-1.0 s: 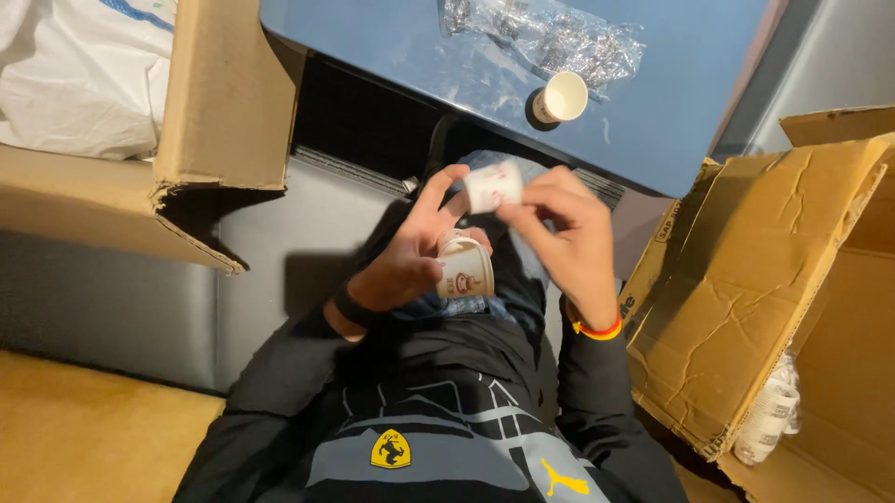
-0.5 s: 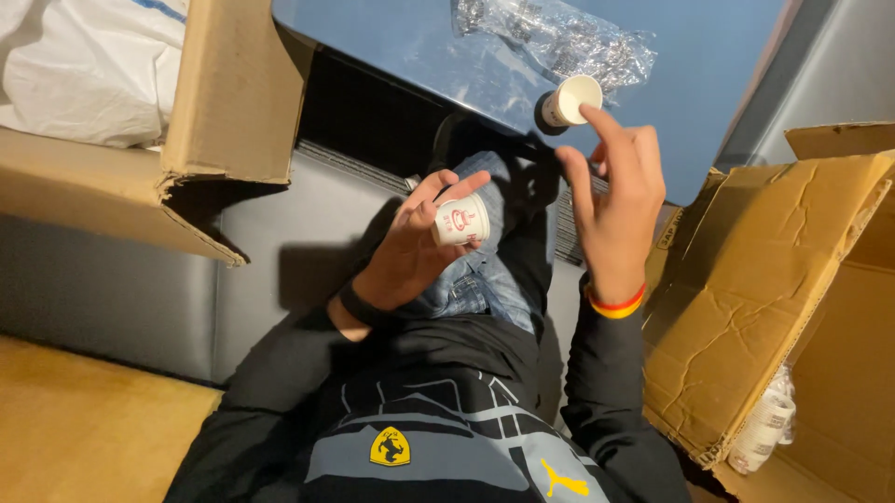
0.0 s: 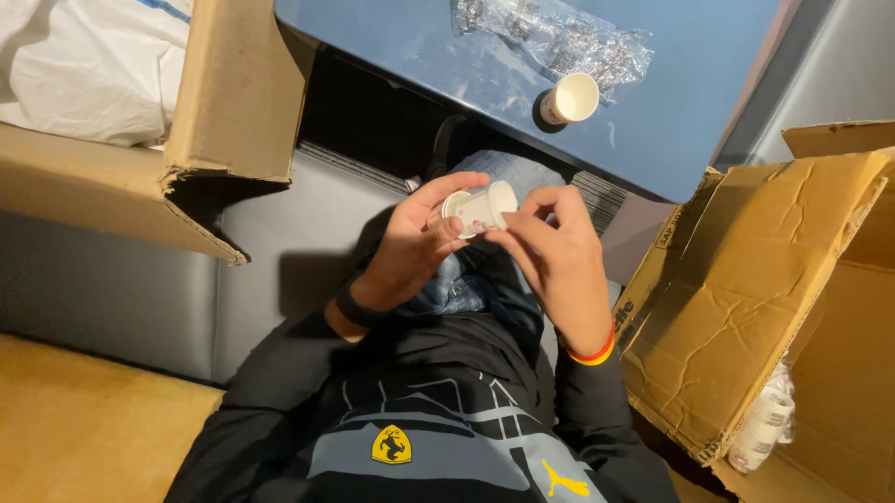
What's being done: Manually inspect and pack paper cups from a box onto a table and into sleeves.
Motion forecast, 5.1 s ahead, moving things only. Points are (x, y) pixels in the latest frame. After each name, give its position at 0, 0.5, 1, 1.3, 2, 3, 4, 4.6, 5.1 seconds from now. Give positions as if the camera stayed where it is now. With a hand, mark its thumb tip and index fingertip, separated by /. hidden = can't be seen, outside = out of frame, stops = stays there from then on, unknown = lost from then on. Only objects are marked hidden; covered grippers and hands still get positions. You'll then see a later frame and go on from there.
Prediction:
white printed paper cup: (487, 207) (540, 169) (570, 97) (570, 97) hidden hidden hidden hidden hidden
white printed paper cup: hidden (470, 215) (473, 214) (475, 218) (574, 96) hidden hidden hidden hidden
small stack of white paper cups: (457, 214) (444, 218) (450, 216) (451, 220) (462, 220) (486, 213) hidden hidden hidden
left hand: (459, 219)/(479, 180) (468, 231)/(475, 191) (462, 224)/(473, 196) (463, 224)/(474, 198) (464, 228)/(477, 189) (458, 233)/(476, 187) outside (679, 72)/(687, 82) (687, 73)/(695, 82)
right hand: (491, 237)/(504, 218) (560, 191)/(567, 181) (493, 241)/(499, 199) (504, 238)/(503, 219) (528, 185)/(549, 141) (503, 241)/(506, 222) (737, 72)/(756, 65) (687, 76)/(697, 77) (685, 76)/(694, 79)

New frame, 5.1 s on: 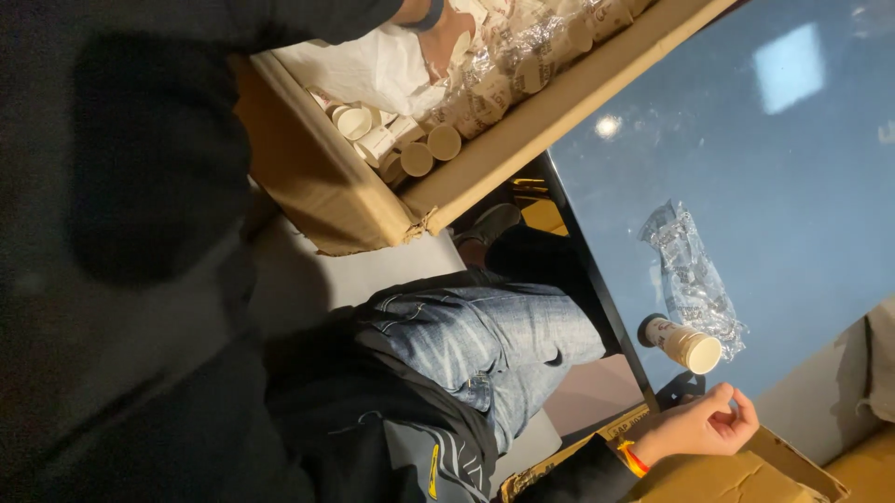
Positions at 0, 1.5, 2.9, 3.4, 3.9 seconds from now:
bunch of white paper cups: hidden hidden (522, 404) (541, 368) (527, 362)
white printed paper cup: hidden hidden (755, 435) (717, 382) (717, 382)
white printed paper cup: hidden hidden (538, 427) (566, 387) (732, 410)
left hand: (726, 380)/(726, 389) (733, 385)/(733, 396) (538, 402)/(548, 390) (547, 373)/(567, 350) (534, 366)/(554, 351)
right hand: (728, 385)/(732, 392) (736, 389)/(741, 397) (706, 406)/(726, 426) (554, 427)/(600, 405) (699, 411)/(714, 423)

